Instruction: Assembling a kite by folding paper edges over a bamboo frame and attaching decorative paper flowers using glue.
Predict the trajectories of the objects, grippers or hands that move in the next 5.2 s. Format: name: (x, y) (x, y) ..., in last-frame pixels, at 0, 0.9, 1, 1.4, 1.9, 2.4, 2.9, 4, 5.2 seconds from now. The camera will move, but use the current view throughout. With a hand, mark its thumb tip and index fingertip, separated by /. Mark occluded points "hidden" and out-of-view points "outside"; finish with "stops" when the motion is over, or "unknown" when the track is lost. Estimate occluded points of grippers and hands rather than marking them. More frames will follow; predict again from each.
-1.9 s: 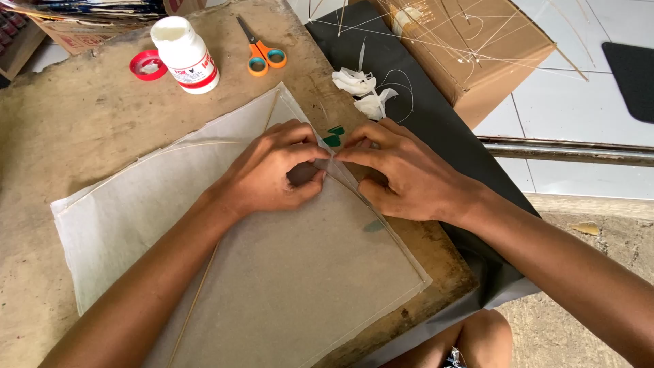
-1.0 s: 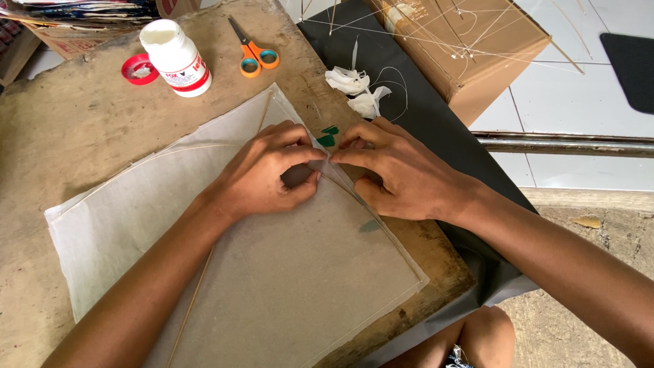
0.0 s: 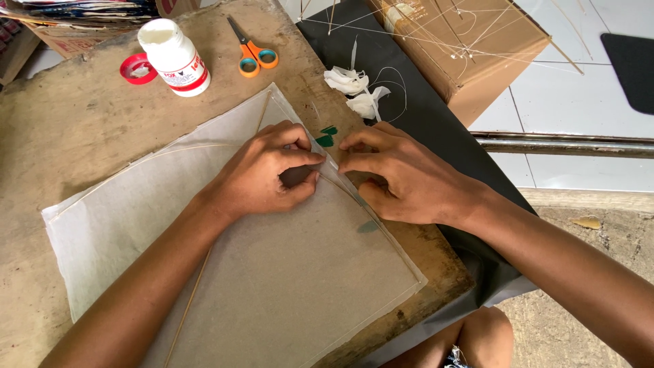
left hand: (318, 175)/(324, 163) (318, 174)/(323, 164) (318, 174)/(323, 164) (316, 175)/(319, 165) (316, 175)/(320, 164) (315, 174)/(323, 176) (317, 173)/(325, 177) (317, 172)/(324, 176) (306, 160)/(304, 168)
right hand: (370, 181)/(335, 174) (375, 181)/(337, 171) (375, 180)/(336, 170) (372, 179)/(334, 171) (371, 166)/(331, 151) (382, 193)/(344, 182) (387, 195)/(346, 186) (400, 200)/(370, 215) (372, 186)/(343, 172)

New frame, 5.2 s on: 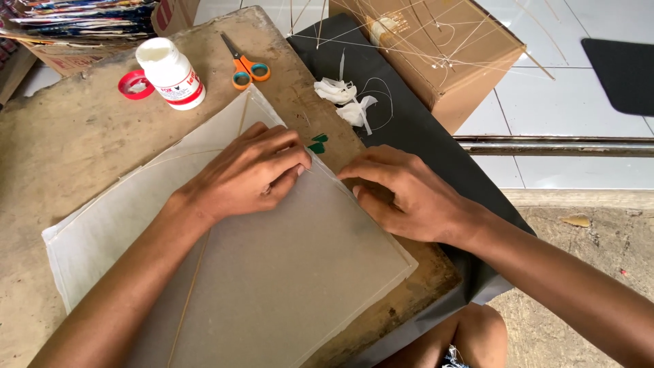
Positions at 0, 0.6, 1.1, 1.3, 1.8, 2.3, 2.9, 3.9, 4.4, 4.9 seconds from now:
white paper kite with bamboo frame: (231, 240) (214, 254) (214, 262) (216, 259) (215, 258) (216, 257) (217, 257) (214, 258) (202, 288) (169, 262)
left hand: (298, 166)/(296, 174) (288, 165)/(286, 169) (320, 196)/(319, 189) (320, 197)/(321, 194) (319, 195)/(329, 190) (319, 194)/(328, 192) (319, 193)/(328, 192) (319, 195)/(330, 190) (279, 157)/(272, 158) (210, 120)/(170, 85)
right hand: (360, 189)/(333, 176) (356, 206)/(337, 176) (361, 217)/(339, 187) (356, 219)/(338, 189) (359, 219)/(334, 190) (366, 219)/(341, 198) (373, 223)/(367, 217) (388, 216)/(374, 218) (336, 179)/(311, 170) (182, 108)/(176, 76)

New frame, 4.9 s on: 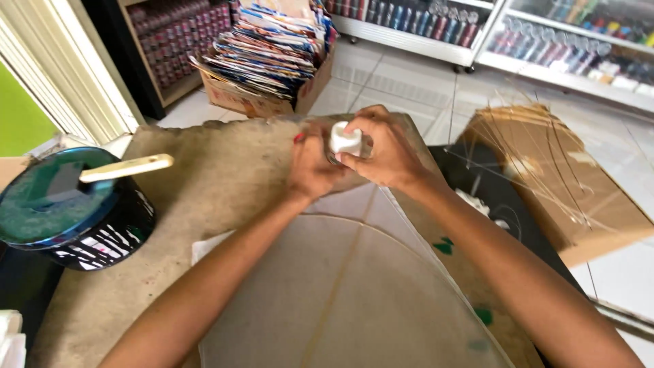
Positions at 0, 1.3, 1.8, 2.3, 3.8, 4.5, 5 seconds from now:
white paper kite with bamboo frame: (339, 296) (339, 296) (339, 296) (361, 310) (382, 311) (380, 306) (386, 305)
left hand: (351, 170)/(333, 136) (337, 144)/(323, 120) (350, 160)/(336, 131) (443, 286)/(447, 282) (468, 295)/(469, 295) (462, 291)/(467, 293) (463, 291)/(465, 292)
right hand: (344, 157)/(348, 133) (329, 136)/(332, 113) (400, 200)/(397, 174) (483, 318)/(469, 291) (492, 332)/(483, 300) (493, 331)/(477, 299) (500, 336)/(497, 326)

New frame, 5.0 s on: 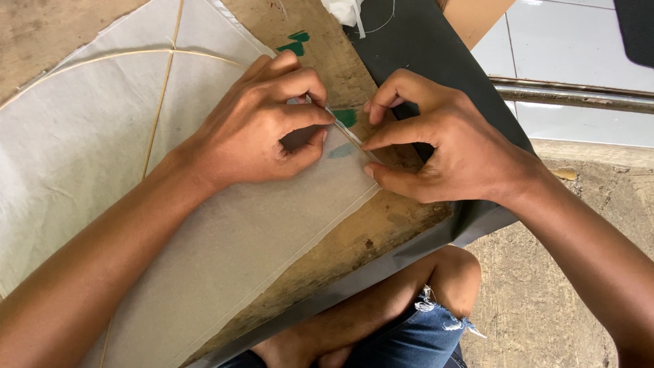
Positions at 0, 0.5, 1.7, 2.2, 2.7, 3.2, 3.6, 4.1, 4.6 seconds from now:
left hand: (326, 125)/(329, 125) (326, 124)/(331, 124) (334, 130)/(328, 129) (338, 156)/(359, 149) (339, 157)/(358, 149) (339, 155)/(358, 151) (338, 155)/(357, 152) (335, 154)/(356, 153) (333, 126)/(351, 125)
right hand: (366, 164)/(361, 153) (412, 163)/(363, 145) (415, 169)/(376, 167) (421, 172)/(373, 166) (432, 180)/(394, 186) (417, 186)/(391, 190) (434, 179)/(386, 178) (428, 179)/(374, 165) (421, 169)/(383, 167)

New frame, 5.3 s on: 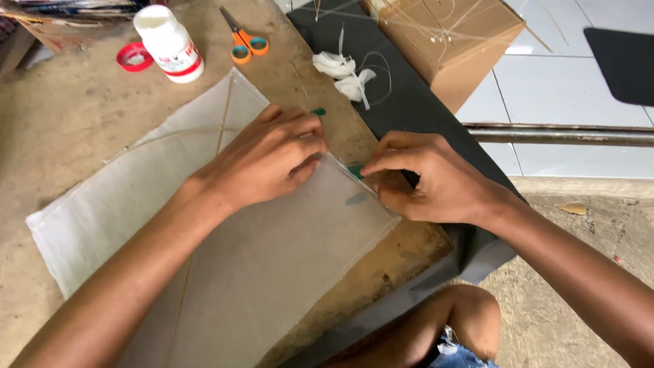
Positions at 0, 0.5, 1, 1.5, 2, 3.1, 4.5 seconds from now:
white paper kite with bamboo frame: (215, 227) (216, 222) (220, 226) (221, 230) (216, 232) (207, 235) (196, 266)
left hand: (315, 162)/(323, 156) (307, 152)/(312, 152) (302, 151)/(311, 146) (234, 136)/(238, 131) (227, 131)/(226, 130) (210, 126)/(212, 136) (146, 178)/(138, 180)
right hand: (382, 185)/(358, 175) (382, 173)/(356, 168) (383, 174)/(357, 162) (370, 171)/(343, 165) (266, 142)/(264, 142) (248, 137)/(241, 138) (224, 149)/(217, 138)

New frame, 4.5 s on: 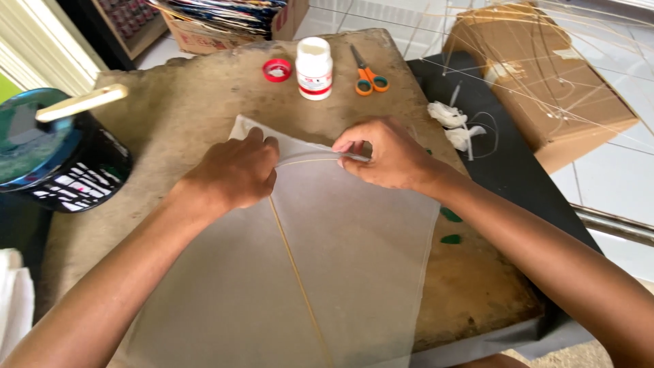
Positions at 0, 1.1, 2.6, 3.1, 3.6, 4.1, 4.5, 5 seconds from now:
white paper kite with bamboo frame: (291, 256) (285, 244) stops
left hand: (271, 169)/(262, 169) (341, 142)/(348, 138) (357, 154)/(359, 151) (358, 155)/(362, 151) (358, 157)/(360, 155) (360, 155)/(360, 156) (358, 152)/(360, 154) (365, 155)/(362, 155)
right hand: (345, 163)/(340, 152) (388, 151)/(378, 142) (391, 157)/(377, 135) (393, 159)/(373, 137) (397, 161)/(372, 132) (401, 155)/(380, 134) (395, 150)/(377, 133) (393, 153)/(373, 132)

